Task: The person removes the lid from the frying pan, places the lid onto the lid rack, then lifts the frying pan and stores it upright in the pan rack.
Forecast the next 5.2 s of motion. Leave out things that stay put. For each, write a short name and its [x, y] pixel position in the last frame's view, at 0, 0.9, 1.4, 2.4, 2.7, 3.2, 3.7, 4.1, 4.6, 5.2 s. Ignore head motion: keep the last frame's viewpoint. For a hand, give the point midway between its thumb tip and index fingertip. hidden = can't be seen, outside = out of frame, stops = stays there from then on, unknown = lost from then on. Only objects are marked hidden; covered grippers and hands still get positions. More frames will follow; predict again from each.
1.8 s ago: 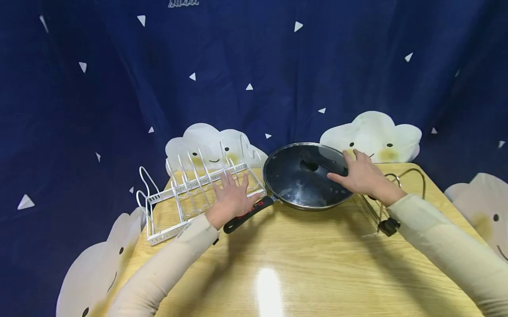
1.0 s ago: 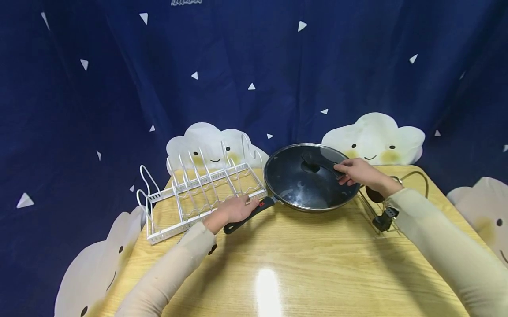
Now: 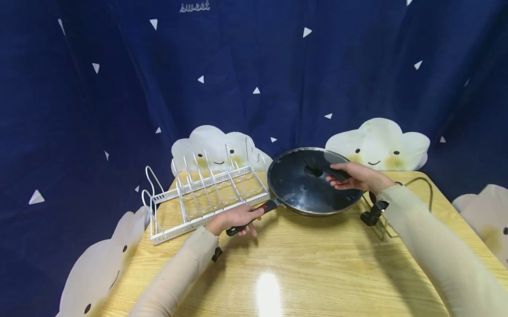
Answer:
glass pan lid with black handle: [315, 179] [314, 178] [314, 179] [314, 179] [315, 177] [316, 169] [321, 162] [330, 157] [350, 147] [379, 142]
right hand: [331, 170] [323, 170] [324, 170] [320, 170] [320, 169] [322, 161] [328, 155] [334, 156] [351, 155] [372, 158]

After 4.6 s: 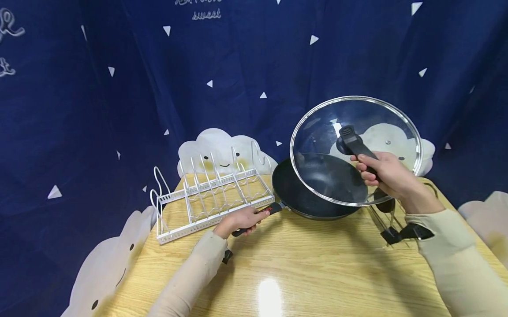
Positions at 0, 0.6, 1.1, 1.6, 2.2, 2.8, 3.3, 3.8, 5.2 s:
glass pan lid with black handle: [356, 150] [384, 146] [402, 146] [426, 145] [443, 145] [458, 144] [464, 149] [455, 161] [439, 185]
left hand: [266, 219] [267, 211] [294, 196] [330, 194] [362, 196] [379, 194] [391, 195] [396, 198] [395, 198]
right hand: [356, 158] [378, 161] [388, 167] [404, 169] [417, 170] [424, 171] [429, 178] [425, 189] [414, 211]

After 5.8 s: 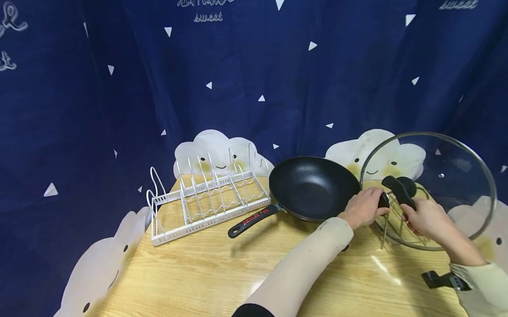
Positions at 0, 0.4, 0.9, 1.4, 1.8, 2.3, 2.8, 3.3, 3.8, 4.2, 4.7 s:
left hand: [389, 200] [389, 200] [388, 200] [388, 200] [388, 200] [374, 198] [339, 204] [296, 208] [267, 210] [254, 215] [247, 218]
right hand: [404, 211] [402, 208] [401, 208] [399, 207] [402, 205] [409, 195] [397, 193] [353, 213] [316, 223] [294, 223] [276, 219]

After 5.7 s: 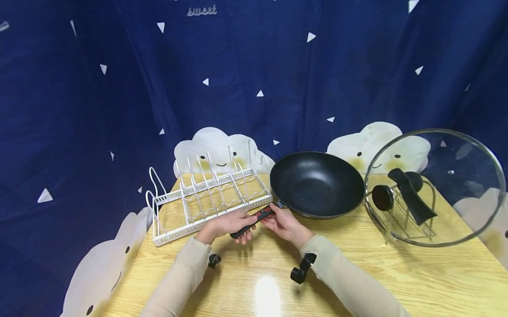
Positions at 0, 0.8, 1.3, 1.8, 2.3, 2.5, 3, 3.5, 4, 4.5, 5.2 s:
left hand: [259, 224] [271, 235] [283, 242] [296, 248] [305, 250] [309, 251] [321, 254] [335, 255] [339, 254] [339, 250] [342, 254]
right hand: [269, 206] [277, 213] [285, 218] [292, 220] [298, 222] [300, 223] [306, 224] [312, 227] [313, 227] [316, 224] [317, 225]

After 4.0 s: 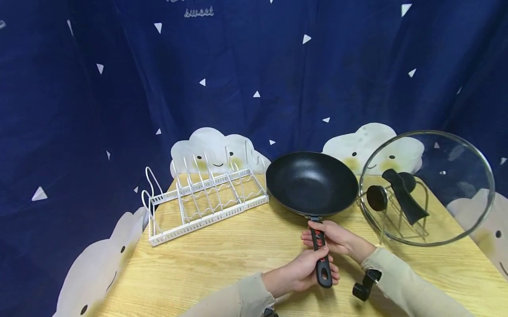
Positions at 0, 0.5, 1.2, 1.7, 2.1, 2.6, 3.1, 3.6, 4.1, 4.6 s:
black frying pan: [312, 184] [312, 184] [311, 184] [313, 185] [315, 174] [317, 159] [324, 149] [322, 135] [312, 128] [294, 124]
left hand: [333, 253] [333, 249] [336, 253] [340, 262] [341, 261] [339, 254] [332, 252] [329, 245] [320, 244] [316, 242]
right hand: [308, 227] [311, 224] [312, 224] [313, 228] [314, 223] [313, 211] [312, 206] [306, 206] [298, 206] [288, 206]

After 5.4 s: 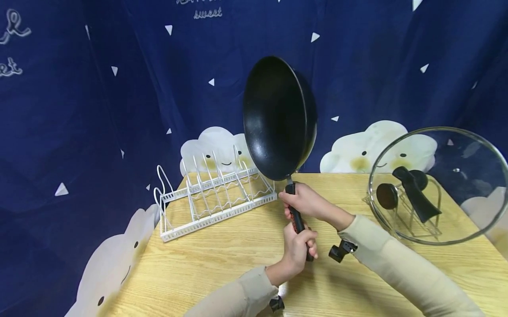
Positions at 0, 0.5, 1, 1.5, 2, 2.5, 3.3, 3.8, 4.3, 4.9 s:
black frying pan: [280, 119] [273, 120] [265, 121] [255, 126] [252, 130] [250, 139] [249, 151] [249, 154] stops
left hand: [315, 234] [307, 234] [297, 231] [292, 229] [290, 228] [288, 228] [287, 232] [289, 232] [292, 232] [296, 231]
right hand: [285, 202] [278, 201] [271, 199] [264, 200] [262, 201] [263, 205] [262, 211] stops

